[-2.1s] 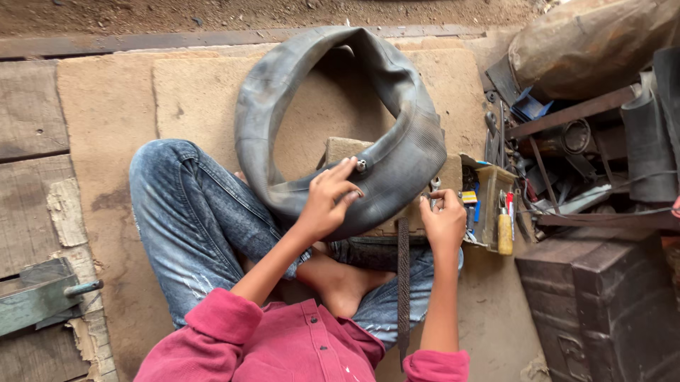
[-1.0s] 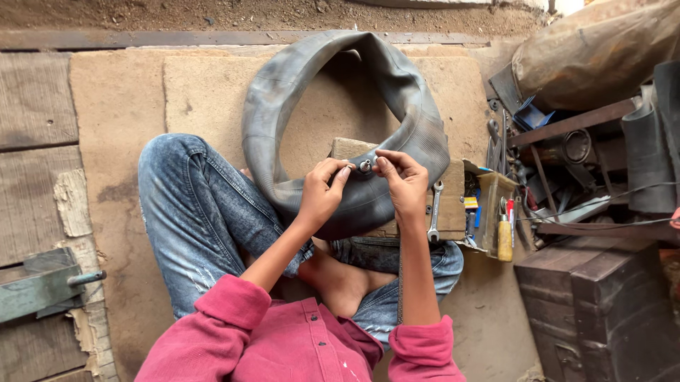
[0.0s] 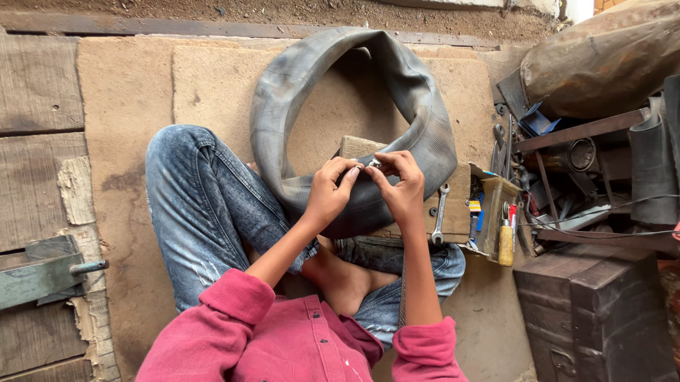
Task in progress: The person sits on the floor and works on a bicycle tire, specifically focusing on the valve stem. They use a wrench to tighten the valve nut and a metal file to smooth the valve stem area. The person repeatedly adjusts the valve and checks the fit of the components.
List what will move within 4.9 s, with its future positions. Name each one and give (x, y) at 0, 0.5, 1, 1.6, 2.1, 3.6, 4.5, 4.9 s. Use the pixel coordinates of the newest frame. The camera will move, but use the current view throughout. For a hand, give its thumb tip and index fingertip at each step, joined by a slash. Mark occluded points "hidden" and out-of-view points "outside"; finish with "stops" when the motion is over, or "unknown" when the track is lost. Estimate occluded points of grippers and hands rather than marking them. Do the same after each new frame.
right hand: (370, 169)/(376, 155) (372, 167)/(376, 155) (369, 169)/(378, 161) (365, 179)/(375, 158) (376, 166)/(377, 152) (371, 165)/(372, 154) (367, 175)/(378, 159) (381, 179)/(374, 176)

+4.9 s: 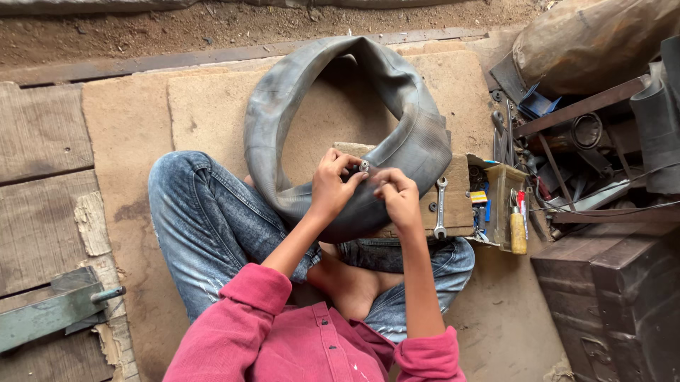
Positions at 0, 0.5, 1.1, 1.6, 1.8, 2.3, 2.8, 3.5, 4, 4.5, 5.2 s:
left hand: (366, 173)/(359, 164) (356, 175)/(357, 154) (362, 158)/(350, 140) (363, 160)/(348, 141) (363, 160)/(347, 142) (359, 157)/(343, 141) (362, 160)/(343, 144) (362, 153)/(341, 144) (362, 155)/(343, 146) (366, 157)/(344, 143) (365, 153)/(349, 141)
right hand: (381, 180)/(374, 177) (389, 179)/(400, 141) (384, 185)/(394, 146) (388, 181)/(391, 149) (390, 181)/(401, 146) (380, 179)/(385, 149) (366, 175)/(375, 155) (361, 167)/(361, 145) (361, 171)/(365, 163) (362, 160)/(374, 163) (364, 164)/(365, 156)

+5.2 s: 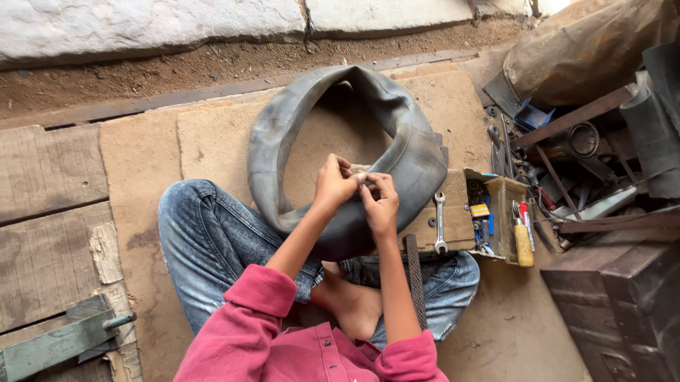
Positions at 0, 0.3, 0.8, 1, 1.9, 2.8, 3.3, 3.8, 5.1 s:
left hand: (362, 176)/(347, 166) (353, 174)/(354, 180) (354, 192)/(354, 181) stops
right hand: (360, 186)/(361, 178) (356, 183)/(364, 181) (353, 185)/(362, 182) (352, 179)/(365, 184) (365, 189)/(368, 177) (356, 182)/(365, 179) (357, 193)/(367, 165) (366, 189)/(363, 179) (355, 181)/(363, 178)

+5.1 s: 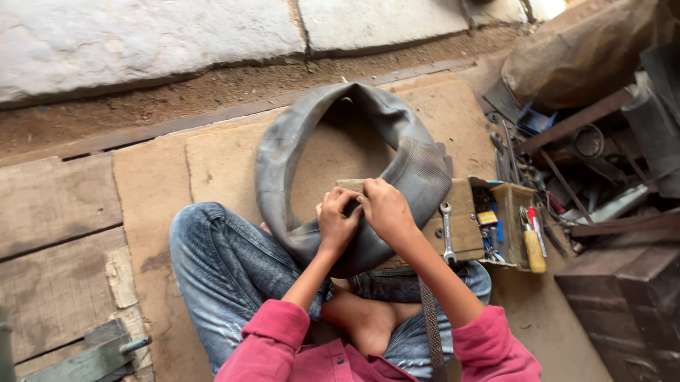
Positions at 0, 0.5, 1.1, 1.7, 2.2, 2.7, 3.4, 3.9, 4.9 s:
small metal valve nut: hidden hidden (363, 199) (364, 201) (365, 200) (364, 200) (363, 200) (383, 201) (466, 246)
left hand: (363, 206)/(361, 199) (361, 208)/(357, 197) (360, 208)/(358, 201) (360, 209)/(359, 200) (361, 209)/(358, 200) (361, 209)/(357, 199) (363, 210)/(360, 201) (369, 204)/(363, 201) (426, 229)/(419, 226)
right hand: (361, 197)/(368, 194) (365, 204)/(361, 196) (358, 213)/(361, 182) (362, 207)/(365, 180) (363, 205)/(362, 183) (362, 205)/(362, 185) (363, 201)/(366, 195) (383, 204)/(383, 197) (470, 245)/(471, 241)

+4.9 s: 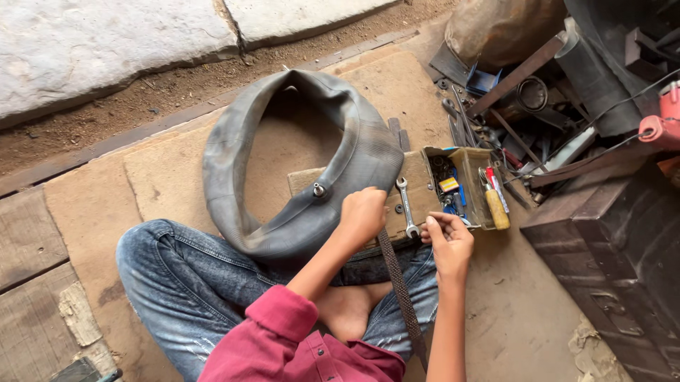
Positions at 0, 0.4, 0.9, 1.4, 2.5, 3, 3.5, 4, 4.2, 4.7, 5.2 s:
small metal valve nut: (427, 221) (411, 226) (325, 181) (316, 185) hidden (315, 180) (313, 180) (311, 180) (310, 185) (312, 187) (314, 189)
left hand: (387, 209)/(379, 207) (359, 212)/(351, 208) (307, 195)/(303, 191) (303, 184)/(303, 182) (313, 179)/(312, 181) (310, 181)/(311, 178) (309, 179)/(308, 178) (313, 189)/(310, 179) (313, 188)/(308, 188) (312, 193)/(308, 192) (313, 194)/(309, 193)
right hand: (430, 219)/(431, 214) (416, 224)/(415, 218) (326, 185)/(323, 175) (316, 188)/(315, 180) (313, 185)/(321, 180) (313, 186)/(313, 177) (307, 184)/(318, 183) (310, 182)/(311, 176) (312, 185)/(315, 178) (320, 191)/(318, 183) (319, 193)/(316, 182)

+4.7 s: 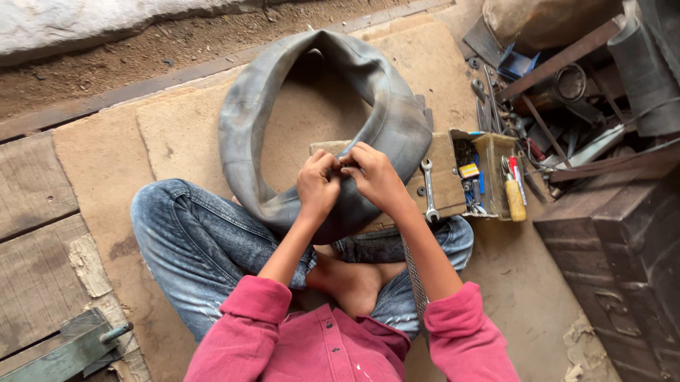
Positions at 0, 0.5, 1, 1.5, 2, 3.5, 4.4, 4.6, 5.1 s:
left hand: (337, 170)/(334, 168) (338, 171)/(335, 170) (338, 171)/(333, 172) (338, 174)/(335, 172) (335, 174)/(334, 171) (340, 174)/(330, 161) (338, 173)/(329, 161) (340, 173)/(328, 161) (340, 160)/(322, 155)
right hand: (348, 169)/(346, 160) (346, 171)/(345, 159) (341, 169)/(354, 170) (343, 172)/(346, 164) (332, 174)/(354, 180) (356, 197)/(343, 170) (345, 186)/(340, 147) (340, 228)/(331, 188) (361, 180)/(354, 179)

